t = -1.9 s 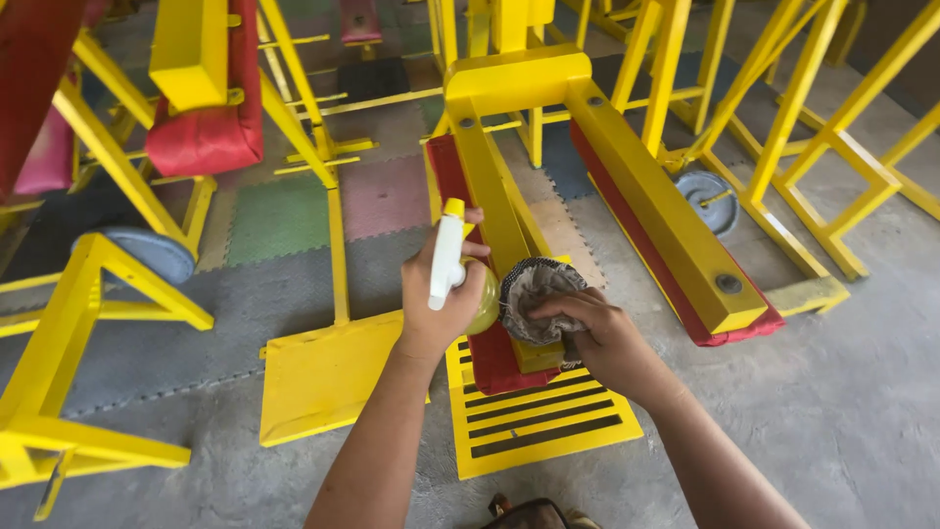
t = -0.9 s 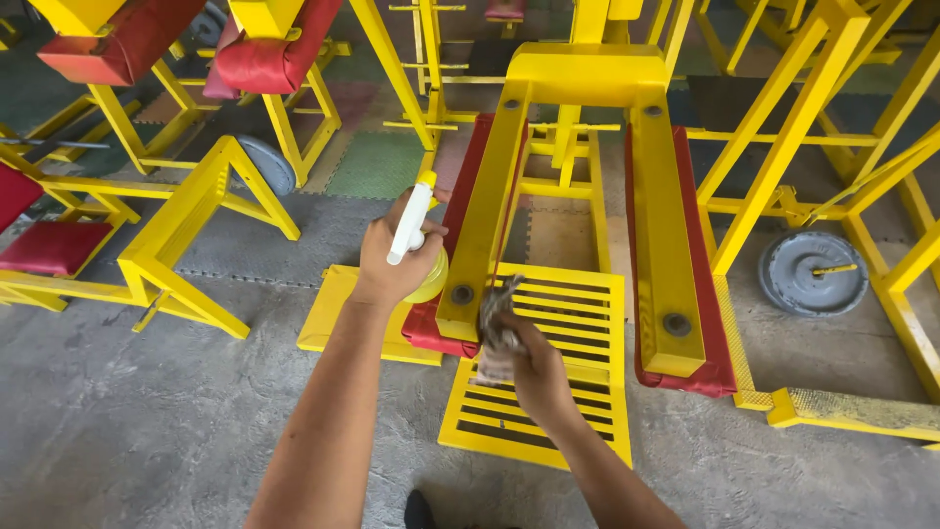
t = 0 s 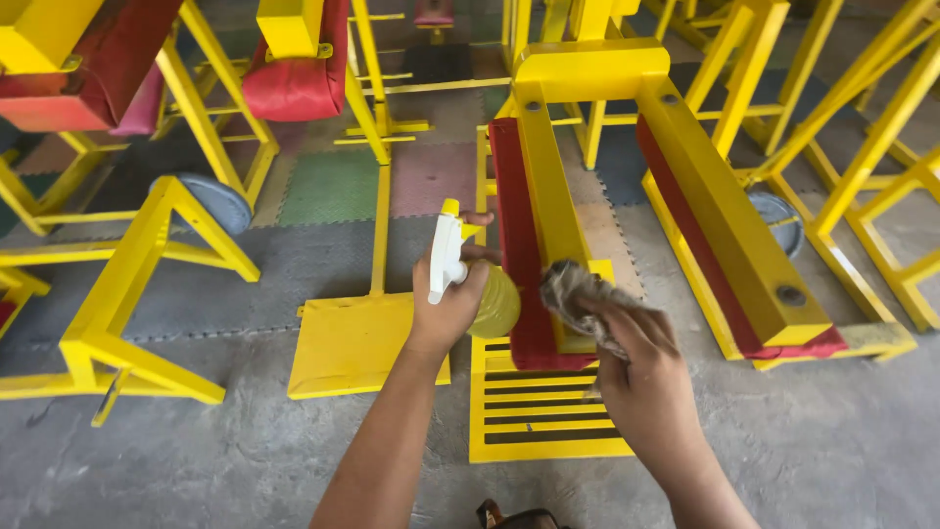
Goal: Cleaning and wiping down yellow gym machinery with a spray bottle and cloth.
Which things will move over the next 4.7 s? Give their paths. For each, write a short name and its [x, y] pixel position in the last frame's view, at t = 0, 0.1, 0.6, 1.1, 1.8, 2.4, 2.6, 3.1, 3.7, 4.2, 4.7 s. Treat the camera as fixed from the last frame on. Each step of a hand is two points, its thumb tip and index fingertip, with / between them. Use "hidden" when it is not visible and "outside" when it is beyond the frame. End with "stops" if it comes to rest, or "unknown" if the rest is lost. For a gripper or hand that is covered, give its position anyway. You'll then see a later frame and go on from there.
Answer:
yellow spray bottle with white trigger head: [470, 279] [455, 292] [410, 322] [422, 294] [451, 224] [437, 196] [430, 199] [429, 238] [446, 304] [473, 382] [468, 359]
gray-brown cleaning cloth: [585, 303] [571, 280] [522, 275] [517, 210] [508, 150] [497, 111] [504, 138] [515, 202] [522, 295] [572, 421] [523, 387]
left hand: [479, 264]/[481, 221] [469, 279]/[470, 239] [427, 311]/[438, 275] [440, 280]/[454, 245] [463, 207]/[466, 185] [453, 184]/[459, 161] [442, 191]/[454, 169] [445, 236]/[463, 216] [462, 302]/[482, 276] [497, 381]/[522, 357] [488, 365]/[515, 349]
right hand: [615, 347]/[590, 300] [576, 342]/[548, 298] [519, 326]/[494, 284] [512, 246]/[493, 216] [501, 186]/[485, 162] [489, 141]/[478, 111] [503, 170]/[491, 139] [486, 236]/[486, 208] [494, 347]/[485, 307] [579, 458]/[582, 414] [491, 411]/[522, 377]

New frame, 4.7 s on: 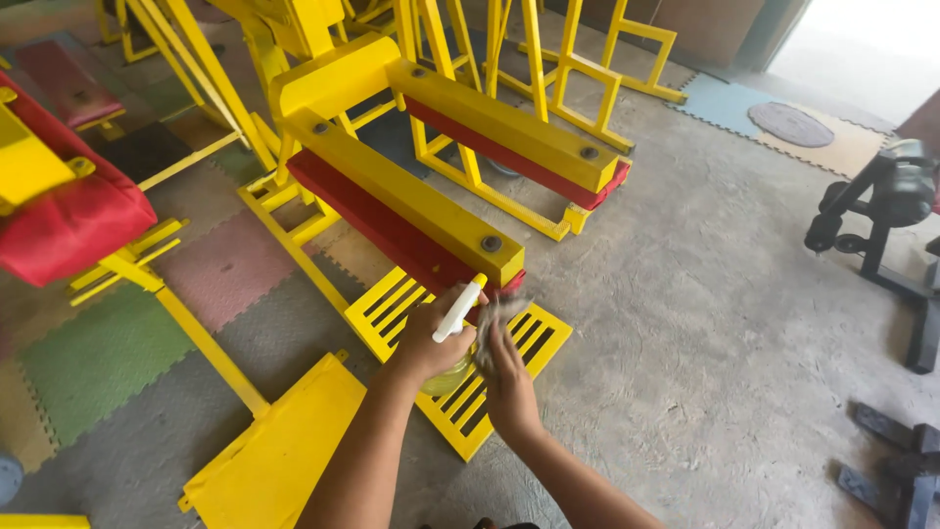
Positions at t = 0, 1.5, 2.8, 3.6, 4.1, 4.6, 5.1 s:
yellow spray bottle with white trigger head: [452, 335] [611, 357] [824, 196] [771, 140] [686, 88] [600, 78] [512, 57]
gray-brown cleaning cloth: [499, 326] [663, 334] [894, 203] [782, 103] [701, 58] [604, 49] [502, 22]
left hand: [471, 326]/[480, 297] [621, 352]/[638, 323] [841, 196]/[852, 183] [785, 136]/[773, 122] [698, 82]/[690, 75] [605, 73]/[593, 58] [511, 52]/[498, 44]
right hand: [491, 364]/[494, 319] [682, 357]/[675, 333] [923, 213]/[899, 203] [805, 103]/[783, 100] [724, 56]/[701, 58] [618, 43]/[599, 47] [514, 16]/[498, 23]

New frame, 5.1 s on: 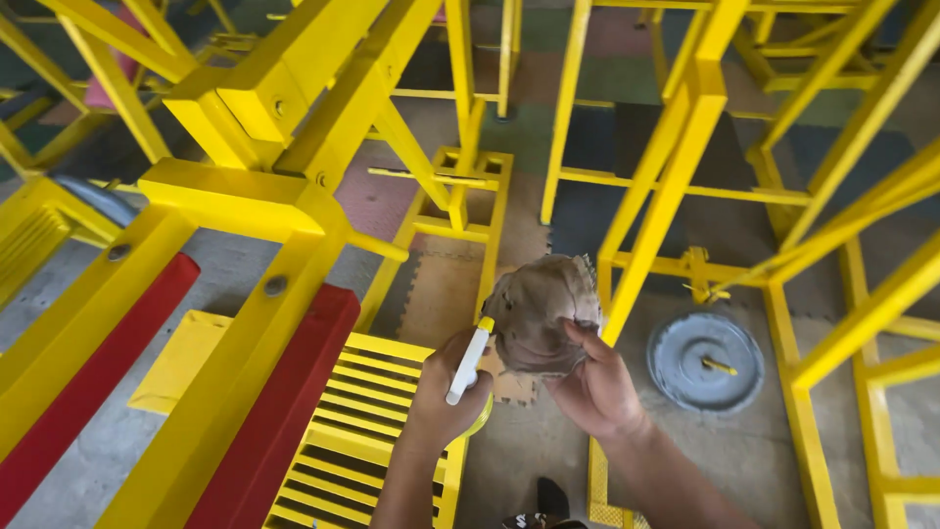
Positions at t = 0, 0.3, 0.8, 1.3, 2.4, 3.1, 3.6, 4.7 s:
yellow spray bottle with white trigger head: [470, 382] [472, 315] [496, 231] [410, 168] [383, 155] [385, 156] [403, 144] [451, 23]
gray-brown cleaning cloth: [543, 313] [544, 253] [551, 180] [456, 111] [317, 117] [376, 76] [357, 89] outside
left hand: [481, 373]/[484, 338] [478, 305]/[480, 261] [503, 222]/[496, 191] [411, 157]/[399, 126] [376, 146]/[342, 126] [377, 149]/[352, 124] [397, 138]/[376, 115] [453, 22]/outside
right hand: [569, 327]/[547, 304] [571, 252]/[538, 246] [576, 182]/[542, 175] [478, 117]/[458, 111] [346, 136]/[308, 121] [387, 80]/[364, 67] [370, 101]/[339, 75] outside

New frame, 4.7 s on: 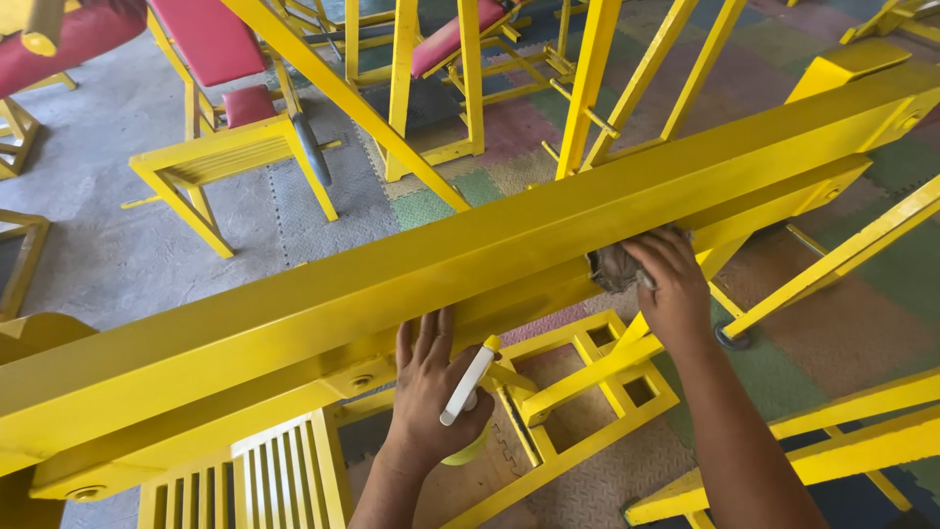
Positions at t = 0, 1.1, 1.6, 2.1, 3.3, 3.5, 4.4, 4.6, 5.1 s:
yellow spray bottle with white trigger head: [467, 400] [462, 404] [555, 373] [690, 306] [738, 290] [729, 294] [661, 257] [660, 248] [692, 223]
gray-brown cleaning cloth: [629, 262] [498, 308] [573, 288] [744, 216] [739, 246] [813, 246] [741, 151] [797, 127] [919, 80]
left hand: [480, 396]/[487, 344] [480, 398]/[485, 348] [565, 375]/[575, 320] [698, 307]/[709, 259] [751, 291]/[765, 249] [741, 289]/[757, 251] [686, 236]/[702, 183] [679, 228]/[695, 183] [699, 216]/[716, 171]
right hand: [647, 277]/[628, 241] [507, 338]/[481, 303] [593, 307]/[573, 266] [756, 234]/[747, 199] [765, 272]/[743, 245] [832, 268]/[834, 243] [757, 202]/[730, 145] [821, 172]/[792, 118] outside/[926, 68]

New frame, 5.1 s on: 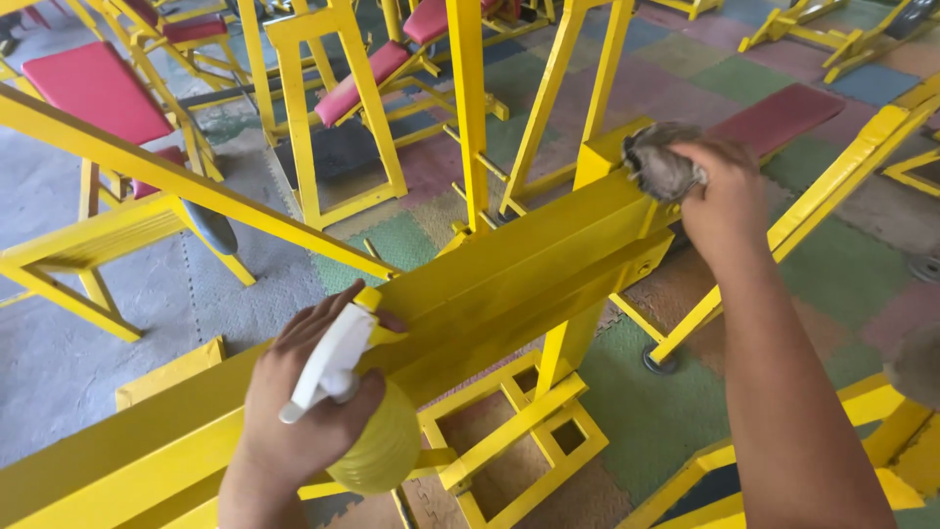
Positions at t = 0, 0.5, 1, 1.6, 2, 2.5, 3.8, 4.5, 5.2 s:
yellow spray bottle with white trigger head: [357, 398] [382, 399] [438, 374] [480, 353] [490, 348] [314, 480] outside outside outside
gray-brown cleaning cloth: [668, 160] [569, 215] [678, 168] [632, 140] [651, 159] [512, 229] [86, 430] [257, 356] outside
left hand: [375, 382]/[390, 325] [397, 376]/[399, 317] [462, 348]/[473, 299] [503, 337]/[512, 279] [509, 331]/[515, 273] [341, 460]/[340, 386] outside outside outside
right hand: [698, 189]/[670, 149] [585, 263]/[547, 217] [675, 208]/[656, 165] [648, 141]/[622, 117] [660, 193]/[629, 157] [525, 278]/[480, 232] [134, 459]/[50, 452] [321, 392]/[234, 350] outside

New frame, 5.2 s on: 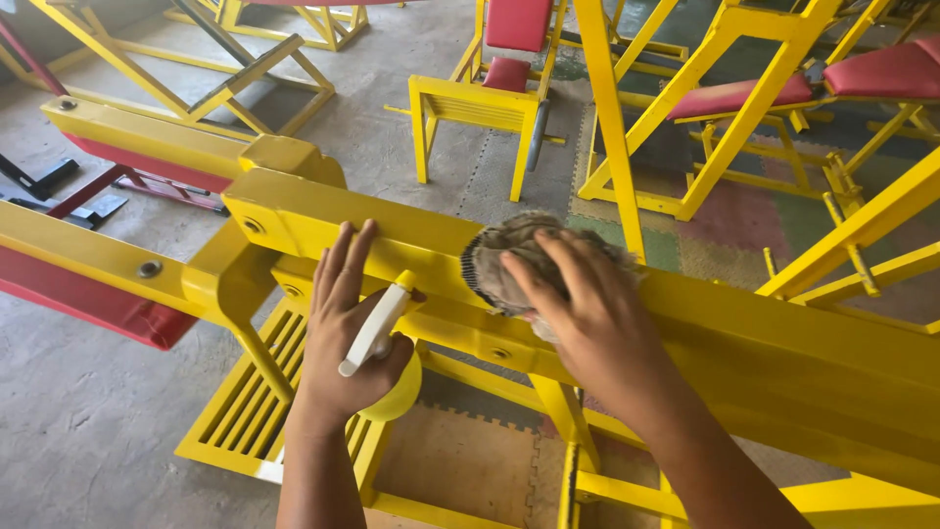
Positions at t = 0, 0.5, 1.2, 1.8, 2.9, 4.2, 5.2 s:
yellow spray bottle with white trigger head: [383, 351] [243, 321] [289, 347] [498, 389] [487, 381] [821, 485] [574, 466]
gray-brown cleaning cloth: [539, 266] [283, 204] [411, 247] [793, 373] [619, 324] outside [718, 425]
left hand: [399, 344]/[422, 293] [259, 311]/[264, 264] [305, 337]/[329, 296] [518, 381]/[556, 335] [509, 379]/[545, 327] [840, 477]/[888, 434] [590, 463]/[615, 438]
right hand: [566, 307]/[512, 257] [285, 242]/[248, 186] [427, 287]/[378, 263] [784, 417]/[749, 387] [620, 383]/[594, 338] outside [715, 464]/[715, 410]

